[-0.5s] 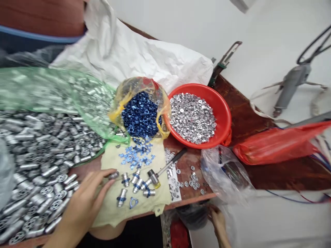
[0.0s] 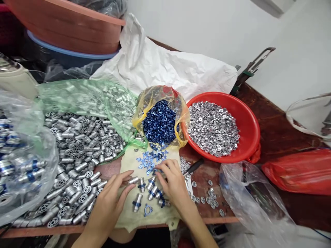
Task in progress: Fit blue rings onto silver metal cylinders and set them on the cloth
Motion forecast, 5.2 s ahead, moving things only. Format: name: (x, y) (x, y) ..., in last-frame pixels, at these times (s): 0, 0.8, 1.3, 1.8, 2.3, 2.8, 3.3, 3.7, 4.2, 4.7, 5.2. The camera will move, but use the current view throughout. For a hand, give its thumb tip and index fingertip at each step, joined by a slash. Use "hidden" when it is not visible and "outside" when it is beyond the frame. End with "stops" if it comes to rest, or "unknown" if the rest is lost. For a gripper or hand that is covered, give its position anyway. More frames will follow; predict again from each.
silver metal cylinder: (133, 180) (141, 186) (147, 192) (146, 189) (148, 190) (151, 189) (151, 202) (136, 187) (144, 183) (149, 190) (149, 191)
left hand: (132, 184)/(134, 172) (138, 190)/(143, 183) (141, 195)/(142, 179) (144, 193)/(145, 185) (144, 193)/(146, 186) (144, 195)/(149, 186) (140, 200)/(147, 187) (137, 190)/(138, 186) (141, 182)/(142, 179) (147, 190)/(149, 186) (146, 193)/(150, 188)
right hand: (158, 172)/(154, 172) (148, 191)/(145, 184) (149, 193)/(147, 186) (196, 183)/(197, 179) (153, 191)/(151, 188) (155, 188)/(153, 184) (148, 207)/(147, 195) (181, 167)/(178, 162) (167, 179)/(162, 171) (158, 186)/(155, 181) (158, 191)/(152, 184)

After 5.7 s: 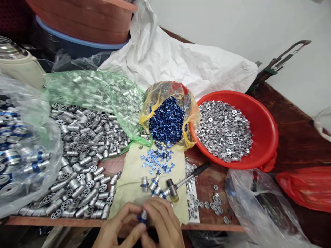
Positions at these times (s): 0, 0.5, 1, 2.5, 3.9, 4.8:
silver metal cylinder: (143, 216) (143, 195) hidden hidden hidden hidden
silver metal cylinder: hidden hidden (144, 188) (144, 191) (154, 198) (159, 223)
left hand: (144, 215)/(146, 210) (116, 157)/(117, 154) (136, 189)/(140, 171) (139, 194)/(142, 188) (144, 199)/(154, 196) (150, 223)/(160, 219)
right hand: (145, 221)/(148, 198) (151, 159)/(148, 162) (149, 192)/(145, 183) (215, 190)/(210, 185) (161, 199)/(157, 194) outside/(155, 214)

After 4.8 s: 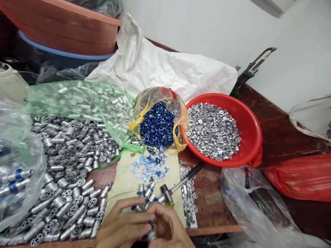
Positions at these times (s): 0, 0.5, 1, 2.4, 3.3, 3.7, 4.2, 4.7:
silver metal cylinder: (152, 233) (143, 217) (135, 204) (142, 206) (147, 208) (146, 211) (169, 185) hidden
right hand: outside/(148, 224) (161, 200)/(162, 190) (186, 163)/(188, 170) (151, 218)/(144, 200) (153, 208)/(148, 200) (152, 213)/(147, 205) (163, 195)/(167, 181) (158, 160)/(157, 162)

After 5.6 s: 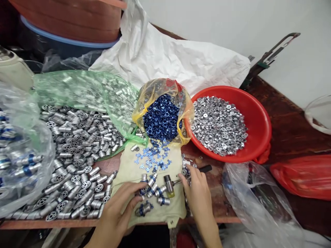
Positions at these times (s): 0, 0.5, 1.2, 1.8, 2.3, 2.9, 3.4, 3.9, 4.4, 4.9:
silver metal cylinder: (140, 193) (156, 198) (155, 199) (155, 193) (154, 190) (157, 194) (162, 221) (161, 234) (159, 200) (156, 203)
left hand: (138, 199)/(149, 189) (154, 201)/(159, 195) (151, 202)/(152, 195) (154, 192)/(155, 190) (151, 191)/(152, 185) (150, 200)/(154, 193) (147, 217)/(156, 210) (160, 234)/(162, 230) (153, 206)/(156, 195) (149, 205)/(159, 193)
right hand: (179, 176)/(179, 170) (196, 171)/(192, 166) (199, 191)/(195, 188) (187, 190)/(184, 181) (168, 194)/(166, 186) (163, 196)/(160, 190) (161, 232)/(159, 214) (164, 233)/(165, 216) (174, 201)/(168, 190) (167, 202)/(160, 202)

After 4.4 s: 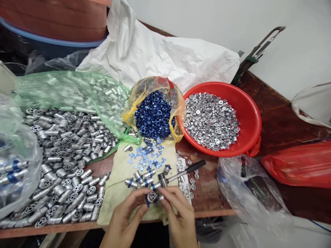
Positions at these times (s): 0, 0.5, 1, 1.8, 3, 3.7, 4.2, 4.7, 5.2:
small mallet with black handle: (181, 174) (181, 174) (181, 174) (177, 185) (155, 198) (143, 211) (152, 210) (155, 213) (161, 198)
silver metal cylinder: (152, 198) (148, 202) (148, 201) (119, 199) hidden hidden hidden hidden hidden
left hand: (146, 204)/(149, 193) (142, 204)/(151, 191) (142, 209)/(150, 194) (123, 196)/(124, 196) (122, 188)/(126, 184) (92, 192)/(93, 186) (126, 195)/(133, 192) (95, 196)/(101, 189) (134, 183)/(135, 181)
right hand: (167, 198)/(160, 188) (158, 199)/(152, 200) (155, 209)/(151, 191) (178, 189)/(170, 181) (153, 203)/(150, 185) (152, 215)/(140, 193) (159, 217)/(150, 194) (165, 216)/(155, 194) (161, 204)/(155, 185)

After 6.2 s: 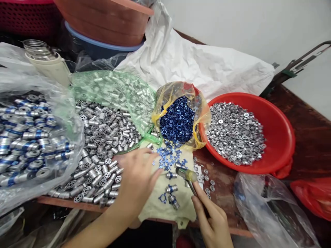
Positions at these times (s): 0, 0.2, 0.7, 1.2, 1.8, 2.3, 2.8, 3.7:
small mallet with black handle: (195, 193) (201, 197) (175, 208) (186, 169) (192, 173) (179, 200) (171, 202) (173, 207)
silver cylinder with blue ring: (171, 189) (171, 189) (171, 189) (171, 189) (171, 189) (165, 191) (155, 188) (153, 185)
left hand: (155, 169)/(154, 158) (170, 177)/(172, 172) (153, 186)/(159, 187) (132, 178)/(129, 161) (167, 186)/(175, 177) (158, 189)/(163, 186) (150, 189)/(154, 187) (140, 183)/(146, 178)
right hand: (198, 203)/(196, 183) (197, 203)/(197, 183) (181, 216)/(172, 192) (185, 173)/(184, 168) (185, 176)/(187, 184) (174, 202)/(170, 186) (170, 208)/(167, 188) (181, 214)/(171, 190)

